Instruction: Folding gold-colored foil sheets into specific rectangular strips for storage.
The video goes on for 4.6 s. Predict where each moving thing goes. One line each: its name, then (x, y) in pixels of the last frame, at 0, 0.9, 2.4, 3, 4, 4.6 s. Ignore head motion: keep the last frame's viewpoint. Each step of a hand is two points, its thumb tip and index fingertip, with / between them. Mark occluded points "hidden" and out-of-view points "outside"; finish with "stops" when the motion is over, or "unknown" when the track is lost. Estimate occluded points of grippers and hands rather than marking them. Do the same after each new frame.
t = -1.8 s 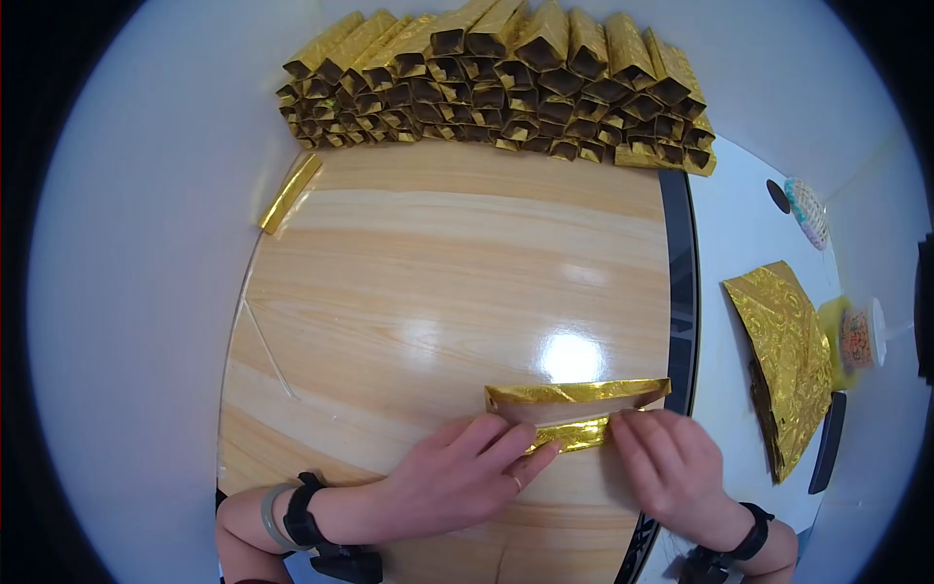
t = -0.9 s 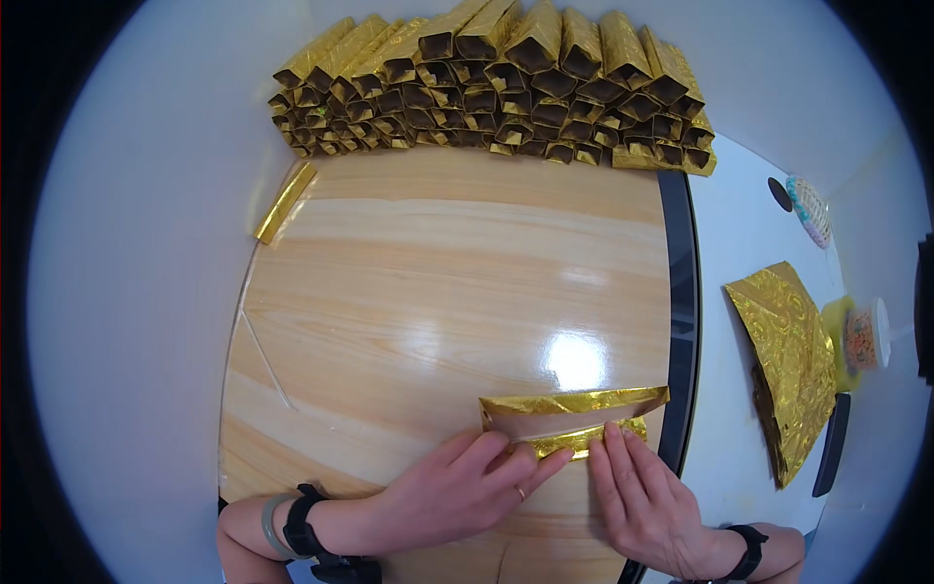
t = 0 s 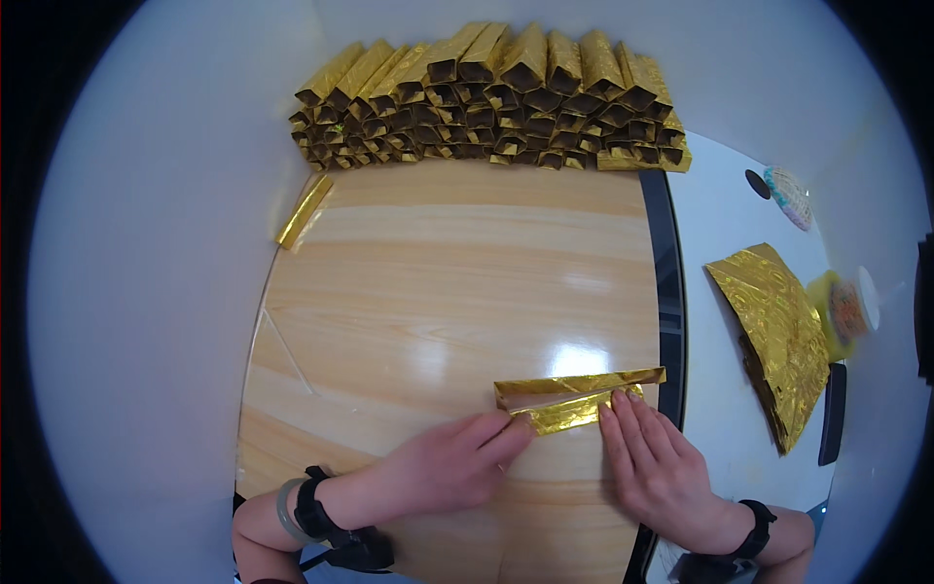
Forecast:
folded gold foil sheet: (578, 400) (577, 385) (579, 381) (556, 383) (553, 404) (559, 402)
left hand: (496, 456)/(526, 432) (537, 437)/(573, 407) (496, 430)/(501, 401) (539, 422)/(532, 335) (509, 406)/(534, 372) (497, 422)/(514, 402)
right hand: (626, 456)/(610, 412) (624, 449)/(627, 401) (626, 490)/(620, 435) (647, 463)/(626, 445) (629, 406)/(626, 395) (625, 396)/(628, 383)

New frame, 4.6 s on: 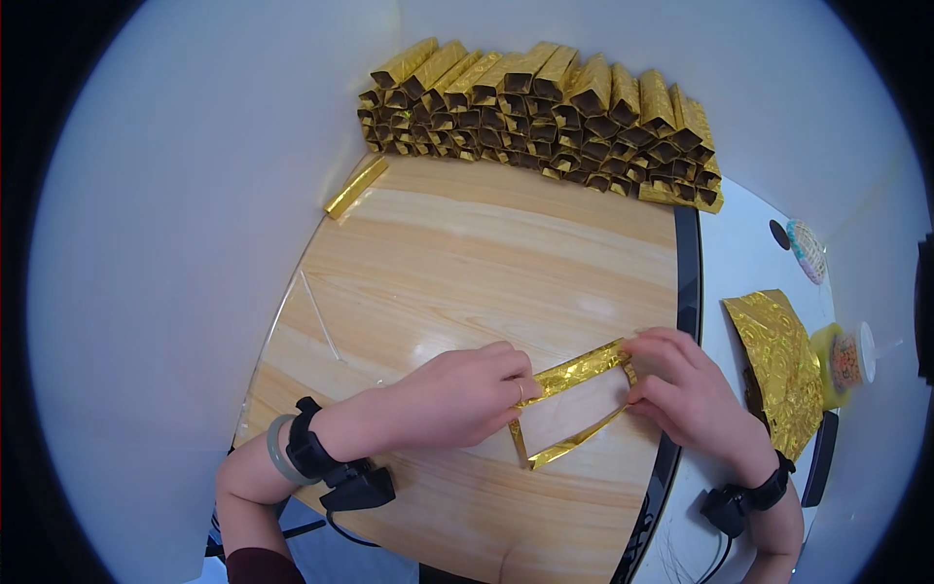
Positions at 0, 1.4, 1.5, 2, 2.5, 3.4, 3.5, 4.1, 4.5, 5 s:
left hand: (515, 415)/(534, 397) (520, 434)/(526, 419) (516, 427)/(520, 410) (519, 421)/(533, 400) (531, 416)/(542, 400) (517, 425)/(534, 412) (513, 426)/(535, 413) (479, 432)/(511, 403) (478, 441)/(503, 406) (471, 419)/(506, 392)
right hand: (635, 406)/(640, 394) (631, 383)/(630, 368) (627, 377)/(629, 367) (626, 375)/(634, 362) (621, 371)/(630, 359) (572, 469)/(593, 355) (573, 469)/(593, 354) (583, 467)/(592, 356) (536, 505)/(556, 382) (581, 472)/(591, 362)

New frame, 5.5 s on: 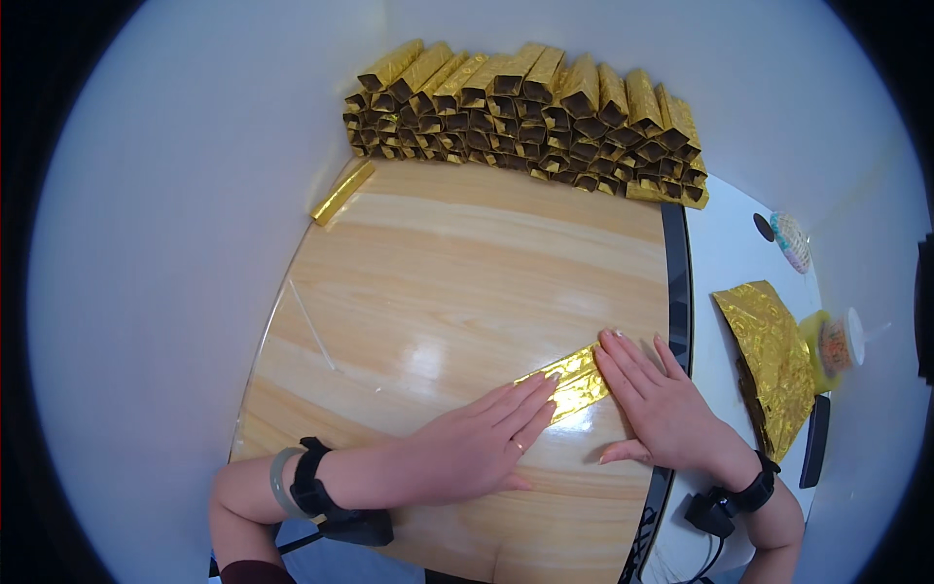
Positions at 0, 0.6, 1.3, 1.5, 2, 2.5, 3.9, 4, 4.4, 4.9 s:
left hand: (527, 485)/(551, 404) (504, 488)/(541, 422) (498, 475)/(541, 428) (499, 472)/(541, 425) (505, 454)/(537, 422) (523, 450)/(532, 421) (520, 399)/(536, 370) (516, 388)/(534, 368) (532, 409)/(533, 386) (535, 412)/(544, 405)
right hand: (593, 464)/(604, 350) (586, 468)/(608, 352) (598, 493)/(598, 388) (567, 514)/(565, 401) (599, 453)/(618, 348) (624, 434)/(610, 399) (627, 388)/(630, 371) (626, 377)/(629, 363) (615, 402)/(593, 378) (610, 408)/(584, 384)

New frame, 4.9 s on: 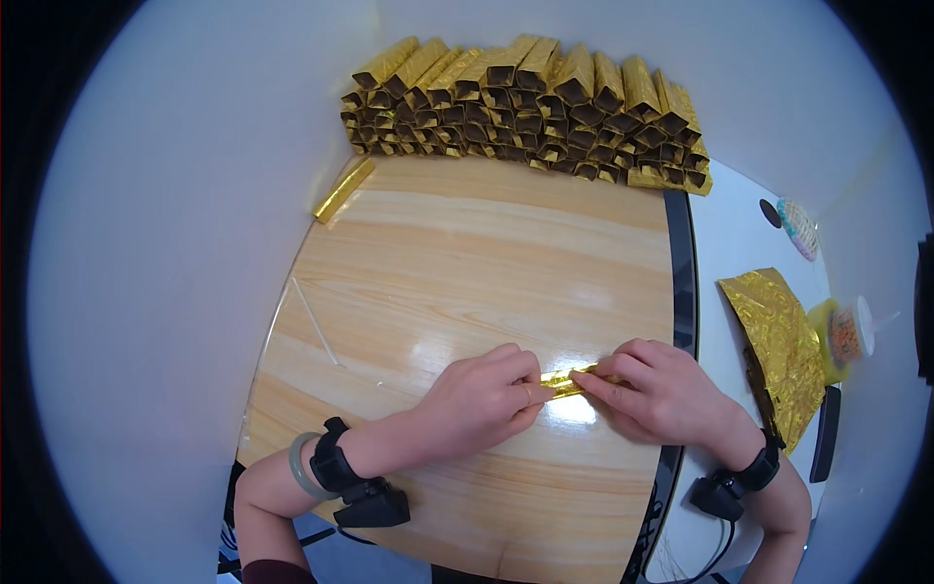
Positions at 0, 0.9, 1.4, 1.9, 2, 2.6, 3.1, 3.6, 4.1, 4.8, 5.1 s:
folded gold foil sheet: (563, 383) (559, 386) (566, 380) (565, 380) (565, 378) (543, 385) (553, 382) (553, 379) (552, 383) (556, 350) (582, 351)
left hand: (536, 403)/(545, 397) (525, 412)/(557, 340) (518, 415)/(537, 312) (528, 409)/(544, 312) (527, 408)/(545, 314) (472, 427)/(520, 409) (464, 424)/(503, 412) (462, 421)/(504, 413) (458, 420)/(496, 410) (551, 380)/(542, 346) (595, 374)/(574, 332)
right hand: (612, 399)/(585, 375) (629, 423)/(611, 384) (534, 488)/(538, 369) (541, 495)/(568, 368) (536, 500)/(554, 372) (579, 477)/(599, 362) (592, 475)/(619, 359) (539, 488)/(554, 365) (601, 453)/(617, 352) (621, 373)/(636, 305) (611, 340)/(619, 290)

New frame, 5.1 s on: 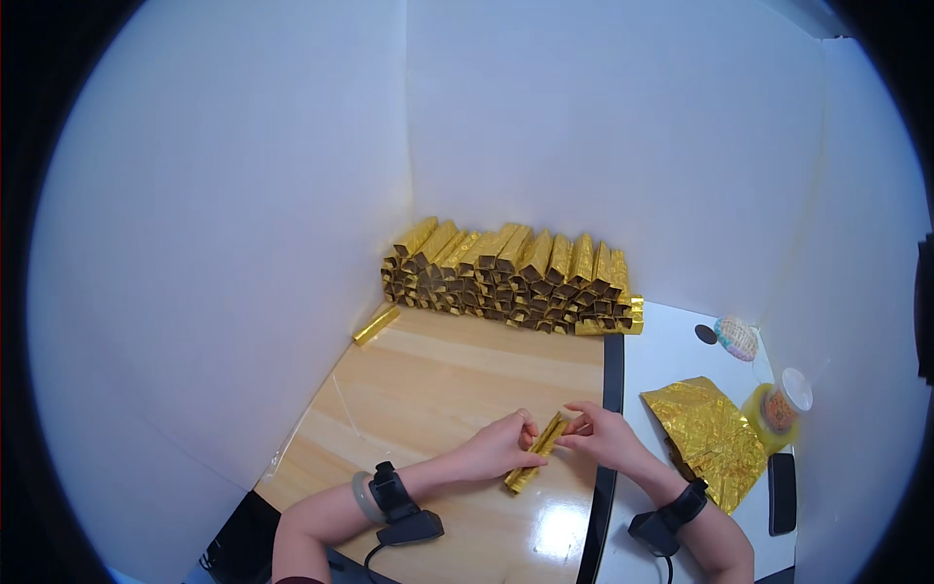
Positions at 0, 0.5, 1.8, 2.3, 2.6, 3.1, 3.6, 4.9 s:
folded gold foil sheet: (537, 451) (556, 454) (558, 488) (555, 503) (553, 508) (550, 514) (549, 528) (582, 402)
left hand: (545, 464)/(531, 438) (542, 427)/(557, 400) (544, 485)/(559, 483) (548, 503)/(558, 493) (550, 504)/(558, 491) (553, 500)/(558, 491) (557, 500)/(553, 489) (503, 370)/(510, 361)
right hand: (558, 442)/(568, 409) (580, 447)/(571, 401) (587, 486)/(591, 474) (588, 485)/(587, 474) (586, 490)/(584, 479) (586, 488)/(582, 478) (582, 493)/(575, 481) (645, 393)/(651, 399)

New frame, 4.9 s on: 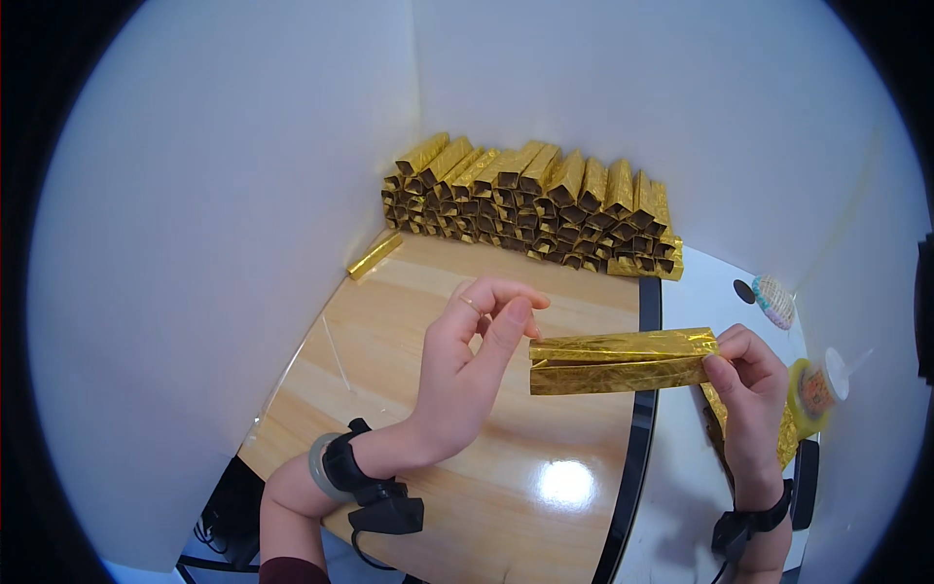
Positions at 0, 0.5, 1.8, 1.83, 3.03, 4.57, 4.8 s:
folded gold foil sheet: (623, 362) (626, 338) (578, 511) (578, 511) (576, 517) (569, 514) (562, 518)
left hand: (530, 317)/(538, 305) (547, 342)/(549, 299) (588, 468)/(602, 458) (589, 469)/(603, 459) (598, 485)/(598, 483) stops
right hand: (702, 359)/(707, 367) (699, 368)/(707, 374) (629, 476)/(622, 460) (630, 477)/(622, 461) (632, 490)/(626, 476) (627, 498)/(624, 464) (629, 495)/(624, 462)

